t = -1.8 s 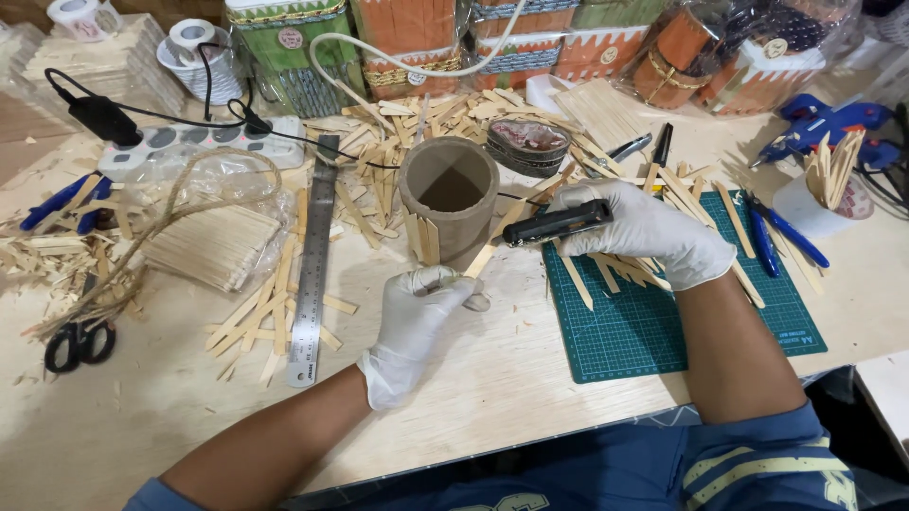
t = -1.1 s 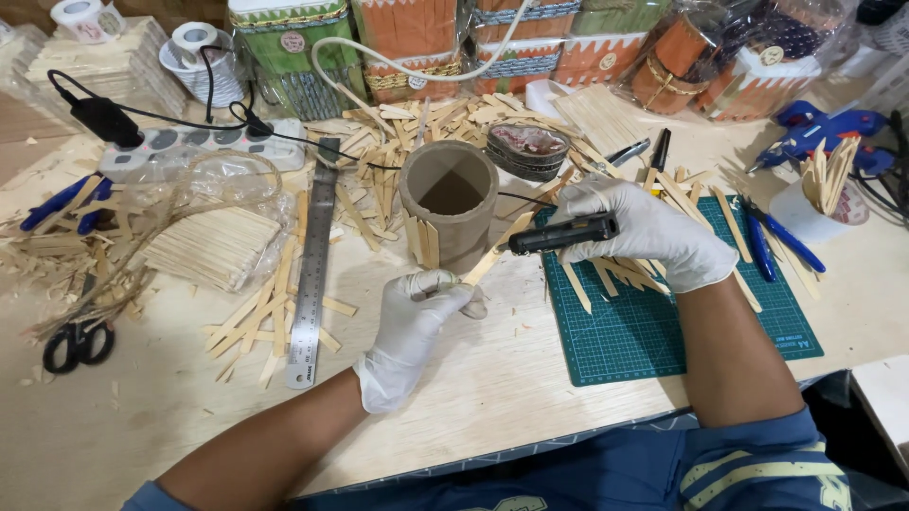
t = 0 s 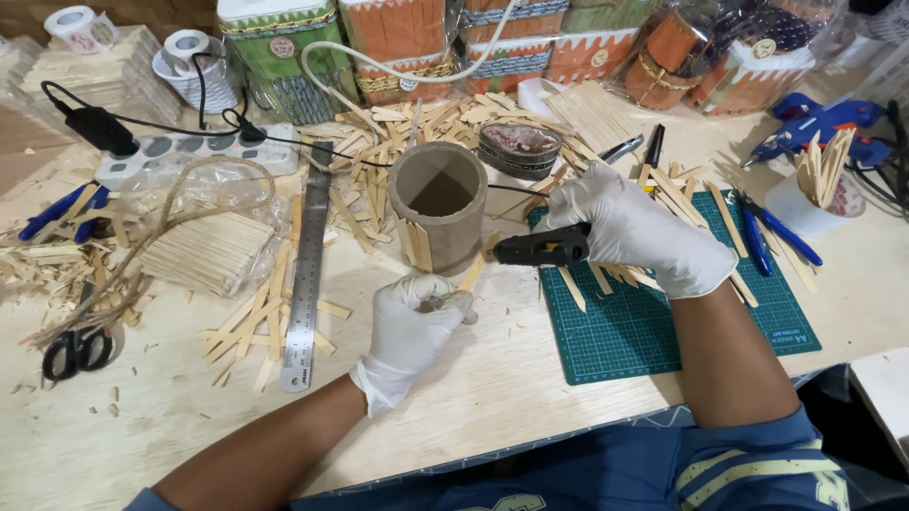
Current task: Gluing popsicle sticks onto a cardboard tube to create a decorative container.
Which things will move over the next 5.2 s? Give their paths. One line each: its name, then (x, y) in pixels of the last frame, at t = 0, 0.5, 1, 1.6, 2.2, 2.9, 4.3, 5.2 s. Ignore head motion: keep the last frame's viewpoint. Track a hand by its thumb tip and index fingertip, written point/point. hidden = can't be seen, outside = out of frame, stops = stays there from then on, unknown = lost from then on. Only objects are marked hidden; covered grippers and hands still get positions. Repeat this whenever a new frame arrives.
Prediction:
black hot glue gun: (543, 247) (543, 245) (555, 209) (552, 123) (516, 148) stops
cardboard tube with sticks glued on: (438, 207) (438, 207) (438, 207) (438, 207) (438, 207) (438, 207) (443, 215) (454, 222)
pointed popsicle stick: (474, 268) (472, 263) (483, 258) (500, 253) (505, 253) (509, 267) (486, 264) (470, 269)
left hand: (477, 301)/(471, 310) (469, 297)/(470, 307) (474, 301)/(476, 307) (490, 300)/(486, 305) (491, 293)/(488, 287) (478, 287)/(484, 290) (461, 270)/(414, 195) (489, 301)/(414, 209)
right hand: (545, 254)/(527, 224) (565, 242)/(548, 222) (542, 234)/(535, 204) (566, 151)/(561, 130) (540, 157)/(549, 119) (529, 259)/(532, 243) (500, 242)/(503, 231) (482, 252)/(482, 242)

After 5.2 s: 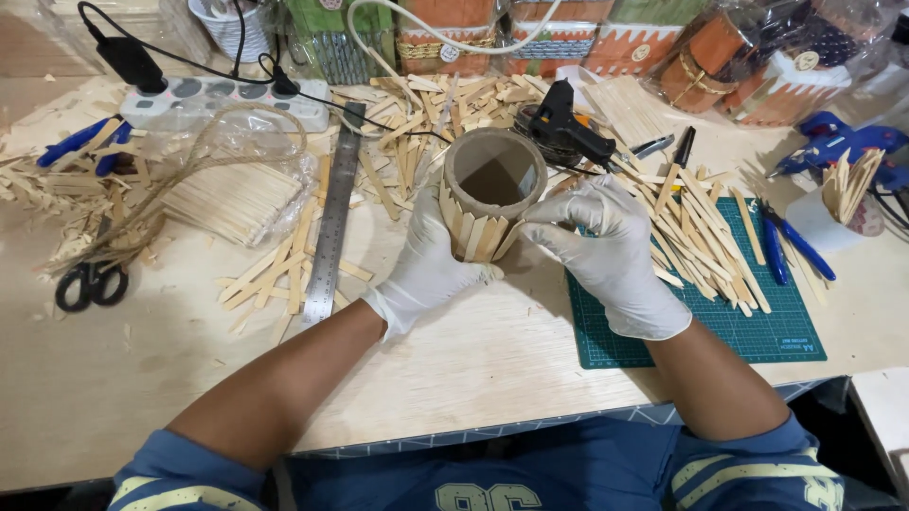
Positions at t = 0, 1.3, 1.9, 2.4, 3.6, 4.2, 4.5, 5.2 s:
left hand: (514, 277)/(450, 176) (519, 251)/(458, 177) (517, 248)/(452, 169) (516, 246)/(460, 170) (519, 245)/(468, 170) (522, 252)/(462, 176) (511, 251)/(463, 174) (510, 265)/(435, 160)
right hand: (521, 223)/(524, 212) (521, 215)/(532, 212) (512, 218)/(524, 213) (513, 210)/(526, 191) (510, 212)/(522, 184) (508, 219)/(516, 186) (508, 216)/(520, 185) (646, 188)/(642, 172)

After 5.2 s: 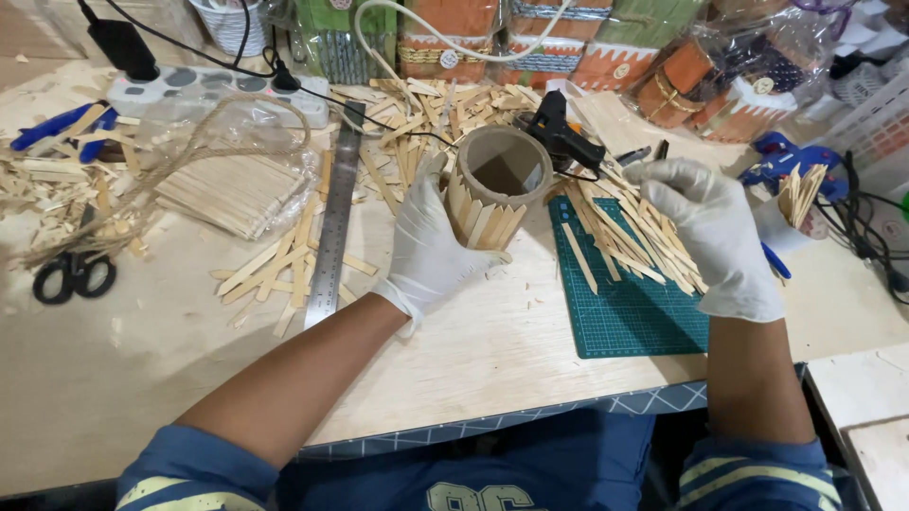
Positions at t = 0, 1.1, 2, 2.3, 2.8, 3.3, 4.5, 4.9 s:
cardboard tube with sticks glued on: (497, 187) (487, 179) (489, 177) (487, 180) (476, 183) (484, 188) stops
pointed popsicle stick: (510, 227) (490, 218) (491, 215) (491, 219) (481, 223) (488, 228) stops
left hand: (512, 258)/(444, 155) (513, 244)/(455, 142) (516, 240)/(462, 144) (524, 247)/(456, 152) (501, 245)/(462, 186) (504, 245)/(473, 200) (504, 236)/(481, 186) (499, 224)/(481, 172)
right hand: (641, 186)/(636, 172) (661, 228)/(663, 226) (663, 227)/(666, 226) (686, 225)/(685, 223) (700, 235)/(691, 225) (694, 264)/(696, 259) (677, 245)/(676, 231) (647, 232)/(668, 223)

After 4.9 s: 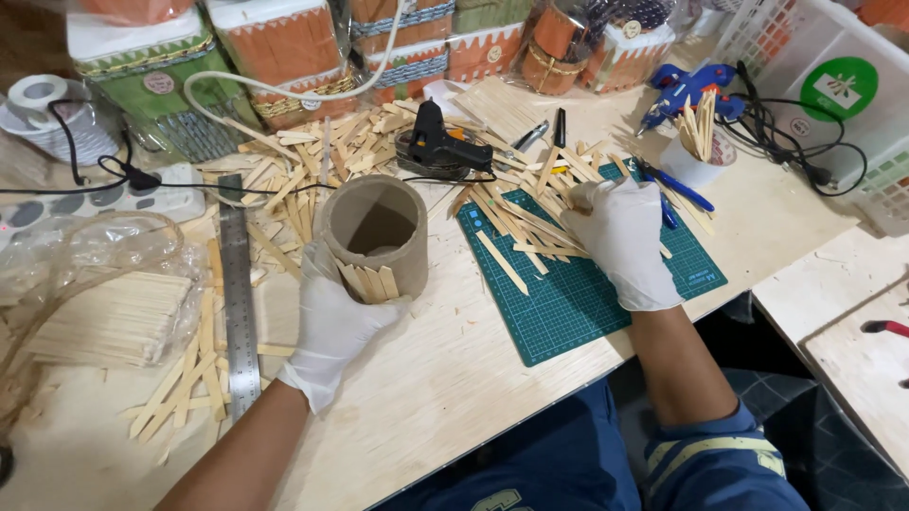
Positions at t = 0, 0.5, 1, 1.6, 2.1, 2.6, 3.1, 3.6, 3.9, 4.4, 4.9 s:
pointed popsicle stick: hidden (591, 218) (542, 308) (466, 295) (483, 308) (488, 301) hidden hidden hidden hidden hidden
left hand: (391, 281)/(360, 228) (413, 301)/(368, 251) (443, 374)/(422, 322) (466, 337)/(465, 343) (474, 351)/(470, 356) (473, 345)/(469, 329) (439, 321)/(439, 297) (435, 322)/(435, 305) (434, 323)/(435, 306) (428, 322)/(435, 302) (392, 321)/(338, 283)
right hand: (566, 213)/(583, 198) (638, 220)/(635, 211) (588, 296)/(588, 289) (483, 332)/(486, 297) (450, 338)/(460, 334) (464, 324)/(473, 317) (608, 241)/(610, 228) (527, 295)/(529, 285) (603, 264)/(605, 255) (663, 204)/(661, 202) (649, 193)/(643, 198)

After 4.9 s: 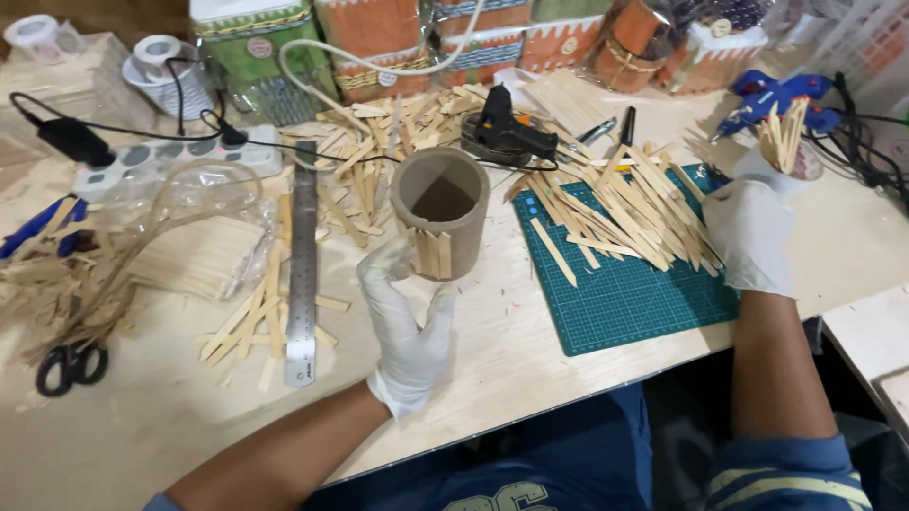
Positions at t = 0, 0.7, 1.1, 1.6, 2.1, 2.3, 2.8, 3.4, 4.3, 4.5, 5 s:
pointed popsicle stick: hidden (468, 262) (470, 255) (480, 258) (477, 252) (466, 254) (464, 254) (466, 253) (529, 280) (523, 269) (521, 265)
left hand: (445, 288)/(401, 246) (465, 253)/(385, 218) (466, 255)/(393, 221) (459, 259)/(395, 223) (467, 266)/(401, 227) (472, 262)/(401, 219) (467, 259)/(400, 218) (461, 272)/(379, 223) (505, 310)/(499, 339) (500, 307)/(498, 328) (495, 302)/(495, 319)
right hand: (718, 205)/(709, 210) (471, 279)/(472, 273) (459, 275)/(464, 271) (482, 284)/(487, 278) (466, 278)/(480, 263) (461, 280)/(467, 273) (455, 280)/(463, 273) (464, 275)/(475, 268) (552, 259)/(544, 273) (585, 198)/(560, 161) (515, 155)/(520, 111)

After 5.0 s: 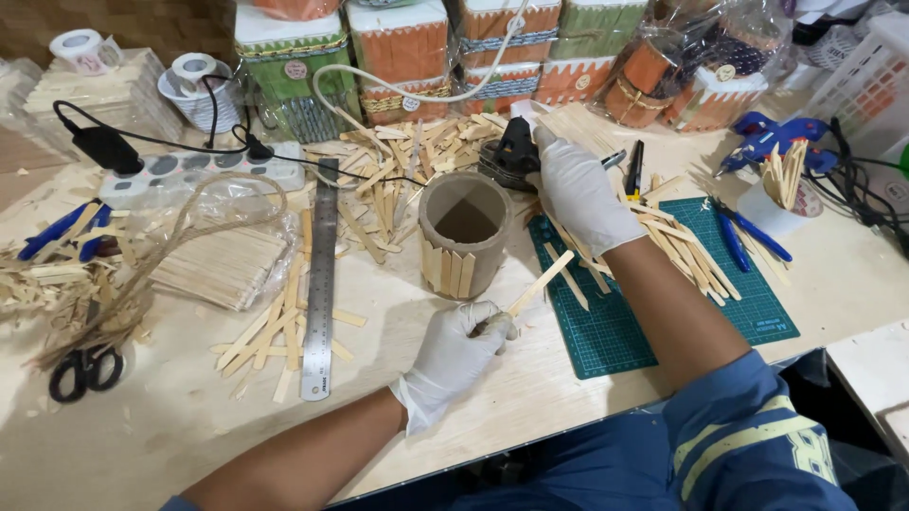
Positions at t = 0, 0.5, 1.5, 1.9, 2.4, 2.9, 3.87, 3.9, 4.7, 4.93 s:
black hot glue gun: (517, 152) (628, 190) (569, 256) (567, 256) (567, 256) (565, 255) (557, 267) (557, 266) (579, 229) (589, 183)
pointed popsicle stick: (540, 284) (517, 271) (509, 266) (510, 268) (508, 268) (508, 268) (501, 275) (501, 275) (506, 273) (524, 285)
left hand: (514, 320)/(514, 337) (497, 314)/(501, 325) (493, 306)/(495, 331) (494, 307)/(494, 329) (496, 305)/(495, 331) (496, 304)/(493, 331) (492, 310)/(487, 328) (492, 310)/(487, 327) (491, 310)/(485, 328) (502, 321)/(491, 342)
right hand: (532, 179)/(538, 138) (607, 203)/(577, 219) (557, 279)/(560, 256) (558, 283)/(563, 256) (555, 288)/(562, 259) (553, 286)/(562, 255) (547, 301)/(562, 269) (547, 302)/(562, 269) (560, 259)/(566, 233) (567, 211)/(581, 178)

